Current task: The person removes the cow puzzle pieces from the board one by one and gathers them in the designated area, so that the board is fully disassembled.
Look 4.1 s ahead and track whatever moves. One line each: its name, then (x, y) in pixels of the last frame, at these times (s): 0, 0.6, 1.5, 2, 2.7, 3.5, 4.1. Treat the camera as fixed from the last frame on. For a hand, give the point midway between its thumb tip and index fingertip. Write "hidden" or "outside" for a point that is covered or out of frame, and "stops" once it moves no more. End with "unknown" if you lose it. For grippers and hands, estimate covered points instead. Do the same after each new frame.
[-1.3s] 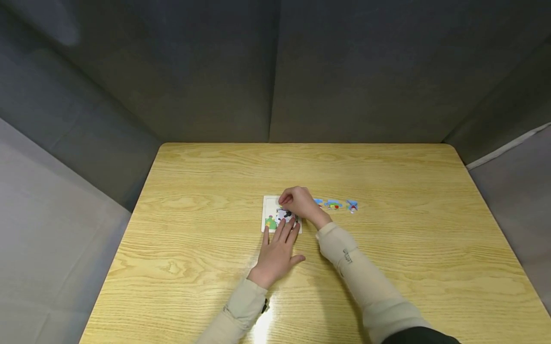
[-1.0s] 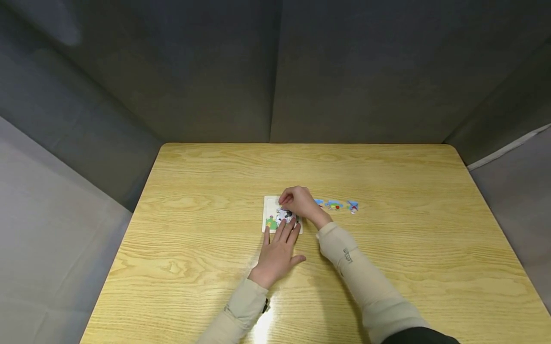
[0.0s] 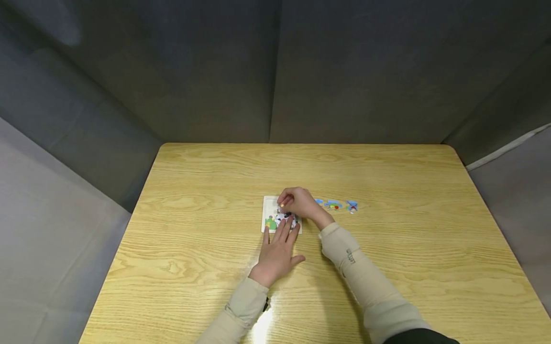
white cow-body center puzzle piece: (282, 213) (283, 211) (313, 211) (332, 218) (334, 223) hidden hidden
right hand: (288, 206) (290, 202) (321, 201) (338, 208) (338, 211) (306, 208) (301, 209)

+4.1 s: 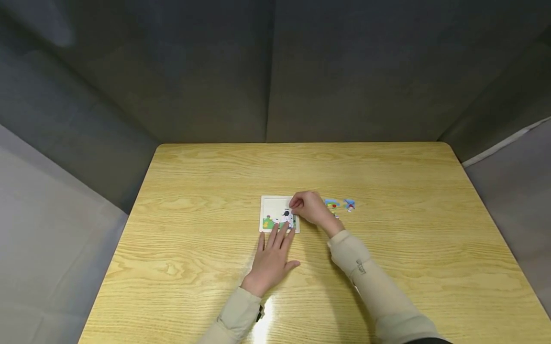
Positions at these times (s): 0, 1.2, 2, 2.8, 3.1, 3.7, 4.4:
puzzle piece with black cow spot: (288, 213) (293, 212) (330, 209) (349, 219) stops
right hand: (299, 208) (303, 206) (339, 204) (359, 214) (356, 214) (347, 210) (303, 207)

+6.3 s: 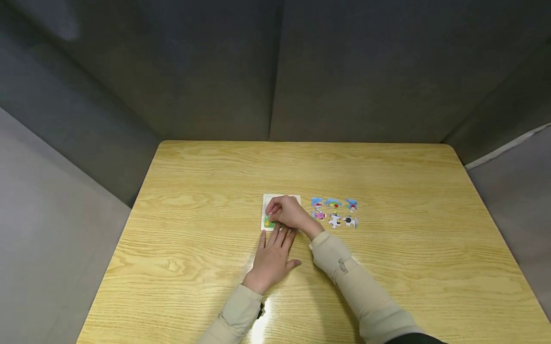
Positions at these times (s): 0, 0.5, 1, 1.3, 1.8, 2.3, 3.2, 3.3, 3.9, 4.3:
green and yellow corner puzzle piece: (269, 222) (273, 219) (293, 218) (305, 222) (316, 230) (319, 235) hidden hidden hidden hidden
right hand: (277, 214) (280, 211) (301, 211) (311, 214) (322, 223) (321, 225) (287, 213) stops

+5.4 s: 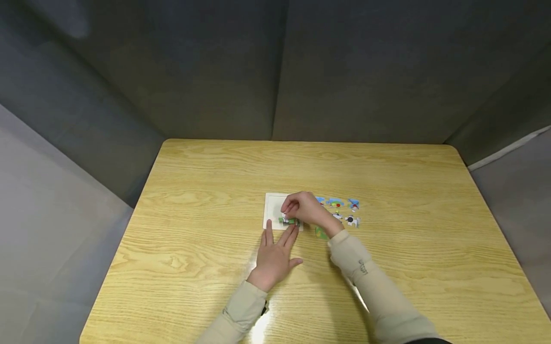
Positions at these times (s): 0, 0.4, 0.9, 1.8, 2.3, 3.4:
cow-leg and grass edge puzzle piece: (287, 220) (307, 218) (329, 225) (336, 233) (336, 235) hidden
right hand: (292, 214) (313, 213) (336, 221) (341, 227) (338, 225) (301, 212)

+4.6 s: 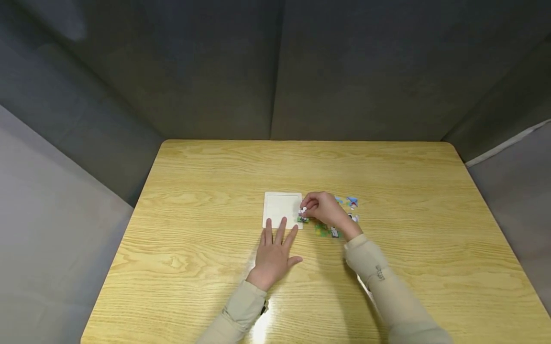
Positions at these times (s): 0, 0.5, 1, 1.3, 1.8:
white and green cow corner puzzle piece: (303, 216) (332, 218) (353, 227) (355, 232) (354, 234)
right hand: (310, 211) (338, 212) (358, 223) stops

